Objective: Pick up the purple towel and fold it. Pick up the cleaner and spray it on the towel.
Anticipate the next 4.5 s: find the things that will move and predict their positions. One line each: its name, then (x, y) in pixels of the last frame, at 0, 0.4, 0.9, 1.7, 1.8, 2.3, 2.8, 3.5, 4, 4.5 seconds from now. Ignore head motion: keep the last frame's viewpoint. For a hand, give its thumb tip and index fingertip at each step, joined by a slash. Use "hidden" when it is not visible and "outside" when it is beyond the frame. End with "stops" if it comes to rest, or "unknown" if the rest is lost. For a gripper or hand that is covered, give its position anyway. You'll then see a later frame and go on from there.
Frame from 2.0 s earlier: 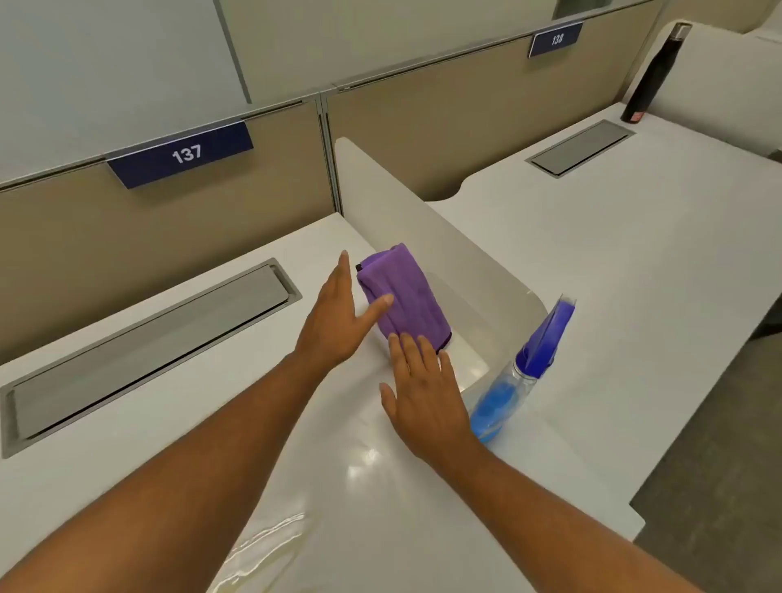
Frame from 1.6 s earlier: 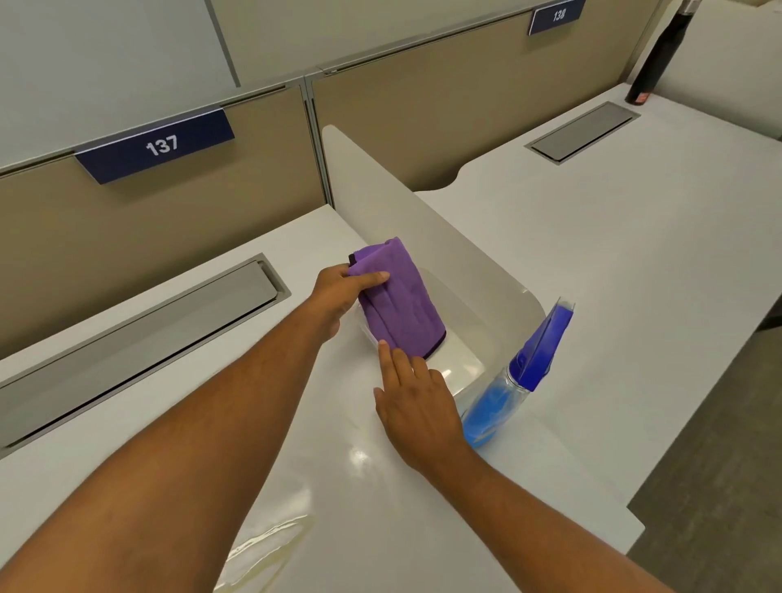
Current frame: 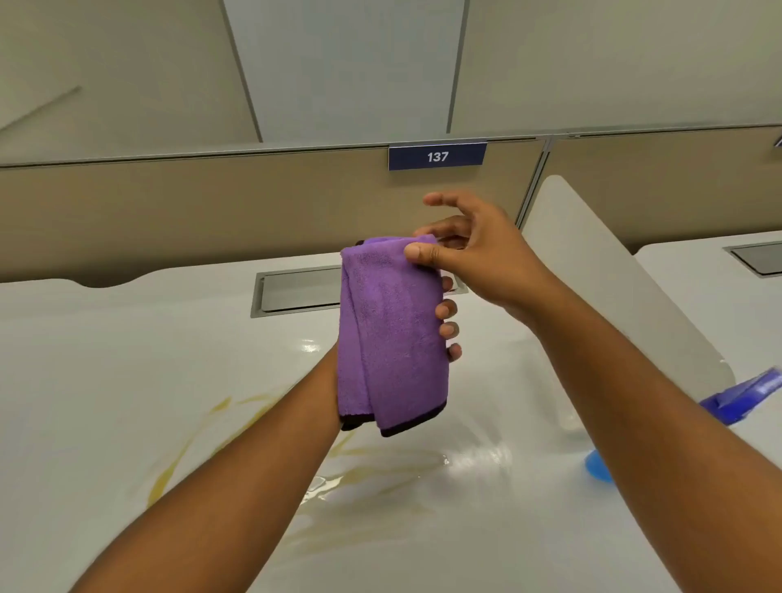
purple towel: (392, 334) (441, 355) (487, 374) (413, 380) (392, 375) (304, 373) (267, 369) (241, 363) (226, 356) (222, 352)
blue cleaner spray bottle: (666, 430) (666, 430) (666, 430) (550, 491) (519, 498) (380, 480) (336, 462) (302, 482) (297, 501) (283, 538)
right hand: (405, 246)/(423, 198) (553, 430)/(572, 410) (654, 413)/(709, 413) (516, 423)/(532, 386) (478, 434)/(484, 398) (309, 395)/(313, 392) (276, 366)/(287, 379) (237, 393)/(250, 406) (234, 422)/(247, 430) (232, 456)/(238, 467)

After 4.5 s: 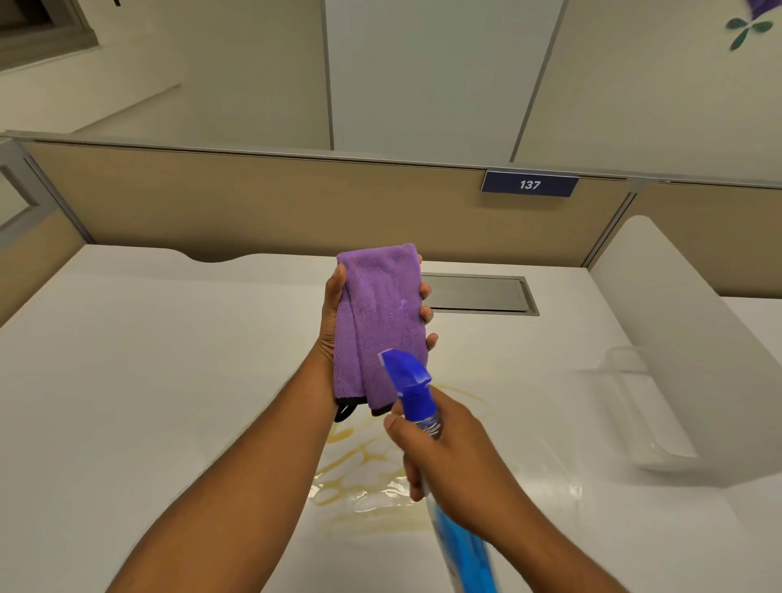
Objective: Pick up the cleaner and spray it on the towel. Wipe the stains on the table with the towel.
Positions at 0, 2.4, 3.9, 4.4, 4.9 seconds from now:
purple towel: (379, 326) (516, 387) (371, 496) (463, 461) (468, 485)
blue cleaner spray bottle: (442, 489) (749, 492) (737, 494) stops
left hand: (368, 268)/(431, 280) (514, 328)/(559, 347) (378, 553)/(414, 515) (490, 483)/(505, 448) (489, 516)/(514, 485)
right hand: (391, 415)/(398, 425) (732, 477)/(749, 441) outside/(479, 568) outside/(493, 575) (428, 590)/(495, 565)

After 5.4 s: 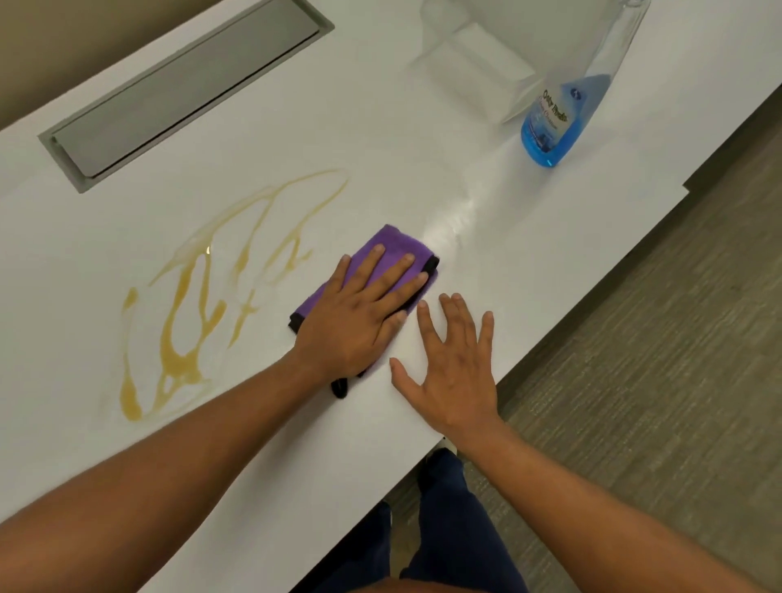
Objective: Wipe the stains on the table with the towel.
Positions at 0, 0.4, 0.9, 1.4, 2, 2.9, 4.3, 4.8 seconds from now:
purple towel: (369, 291) (313, 183) (442, 221) (286, 308) (262, 377) (161, 376) (158, 296) (158, 361)
left hand: (402, 309)/(417, 267) (344, 183)/(339, 142) (466, 240)/(494, 212) (320, 316)/(321, 271) (300, 381)/(297, 331) (204, 360)/(171, 320) (198, 281)/(169, 243) (195, 344)/(165, 305)
right hand: (395, 355)/(429, 304) (397, 355)/(431, 302) (397, 355)/(430, 302) (378, 373)/(428, 297) (379, 379)/(427, 302) (338, 515)/(276, 487) (325, 481)/(303, 411) (322, 485)/(301, 411)

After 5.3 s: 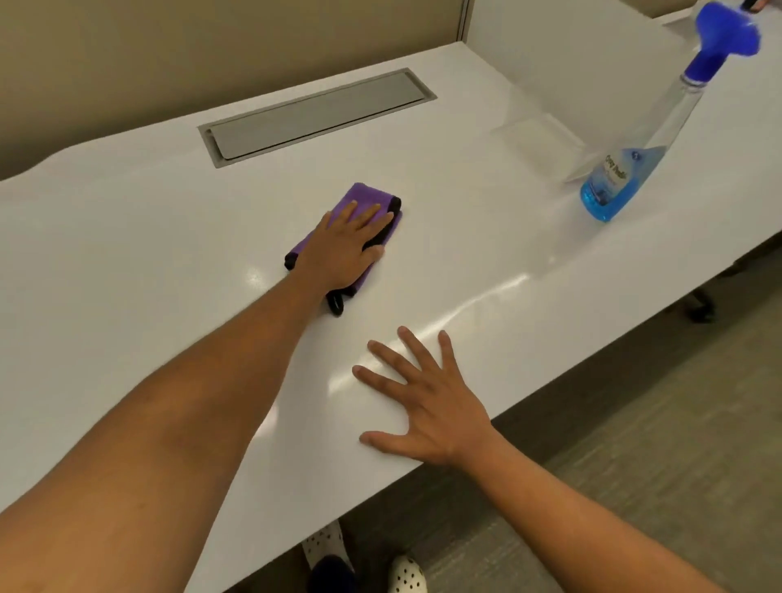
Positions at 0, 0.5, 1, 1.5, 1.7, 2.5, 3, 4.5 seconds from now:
purple towel: (348, 236) (269, 262) (370, 246) (262, 350) (257, 392) (248, 380) (196, 253) (456, 292)
left hand: (379, 245)/(385, 214) (303, 256)/(290, 223) (396, 261)/(409, 230) (303, 346)/(290, 303) (288, 385)/(282, 338) (285, 380)/(286, 333) (233, 248)/(220, 219) (472, 317)/(505, 295)
right hand: (364, 429)/(359, 361) (366, 435)/(361, 364) (366, 431)/(362, 361) (365, 436)/(359, 364) (367, 440)/(360, 365) (367, 436)/(363, 368) (361, 440)/(357, 372) (461, 351)/(497, 321)

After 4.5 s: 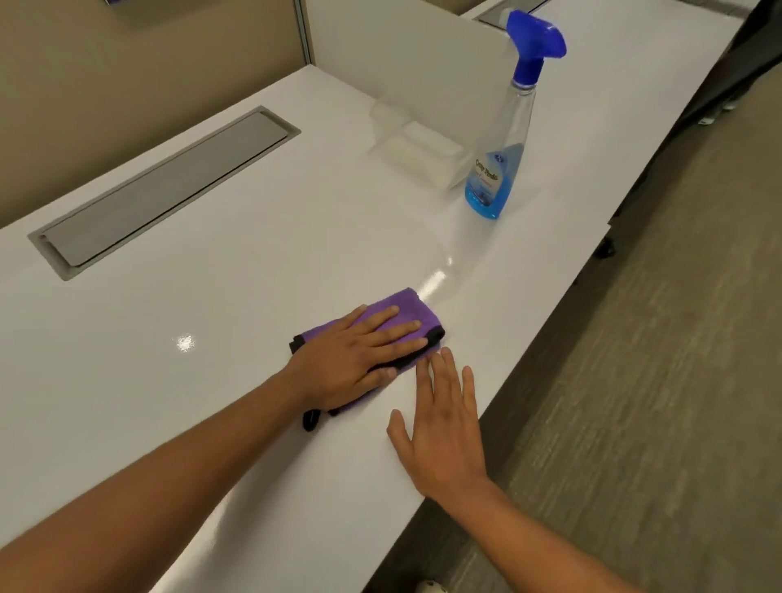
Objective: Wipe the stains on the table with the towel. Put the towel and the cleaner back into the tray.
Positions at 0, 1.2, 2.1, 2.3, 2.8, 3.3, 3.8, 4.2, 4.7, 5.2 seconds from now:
purple towel: (373, 342) (292, 415) (300, 401) (279, 315) (171, 332) (152, 493) (146, 479) (61, 490) (145, 349) (288, 120)
left hand: (395, 363)/(420, 330) (336, 405)/(337, 356) (343, 399)/(359, 357) (321, 313)/(330, 279) (236, 322)/(221, 284) (246, 470)/(236, 405) (199, 485)/(196, 435) (190, 438)/(130, 375) (151, 322)/(186, 298) (287, 176)/(251, 151)
right hand: (394, 405)/(422, 355) (373, 416)/(416, 353) (384, 414)/(414, 354) (386, 413)/(415, 354) (389, 409)/(416, 354) (367, 404)/(388, 371) (222, 413)/(252, 404) (123, 409)/(169, 389) (175, 269)/(191, 276) (289, 130)/(276, 121)

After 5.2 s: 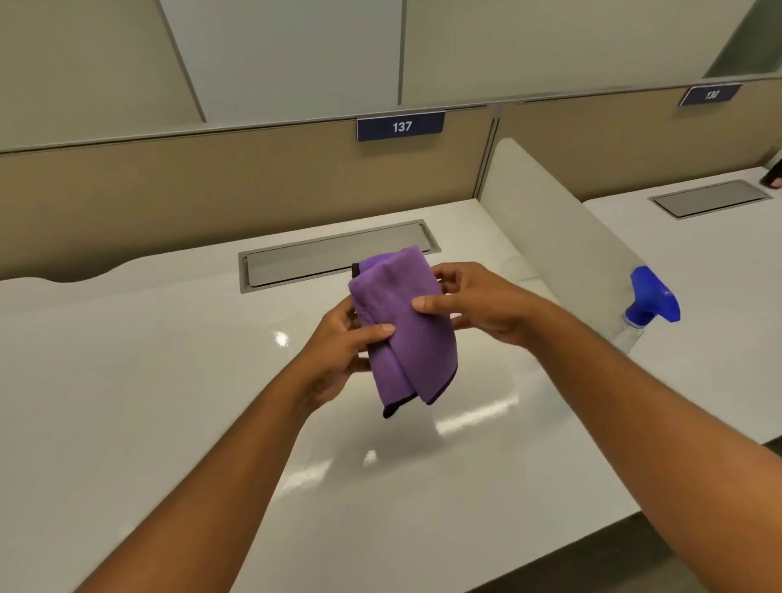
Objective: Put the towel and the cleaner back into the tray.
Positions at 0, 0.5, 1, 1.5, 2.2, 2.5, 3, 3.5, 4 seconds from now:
purple towel: (406, 325) (484, 248) (579, 203) (566, 227) (555, 247) stops
blue cleaner spray bottle: (631, 333) (631, 333) (631, 333) (631, 333) (631, 333) (631, 333) (604, 343) (664, 263) (591, 260)
left hand: (398, 325)/(386, 292) (465, 252)/(456, 220) (538, 212)/(518, 186) (528, 237)/(509, 227) (515, 258)/(500, 249) (516, 260)/(500, 251) (502, 278)/(490, 274) (508, 285)/(490, 275) (507, 285)/(490, 275)
right hand: (414, 301)/(410, 286) (500, 247)/(481, 219) (565, 205)/(558, 191) (552, 242)/(549, 229) (566, 249)/(559, 239) (656, 254)/(638, 254) (606, 366)/(590, 315) (662, 271)/(647, 256) (568, 261)/(597, 251)

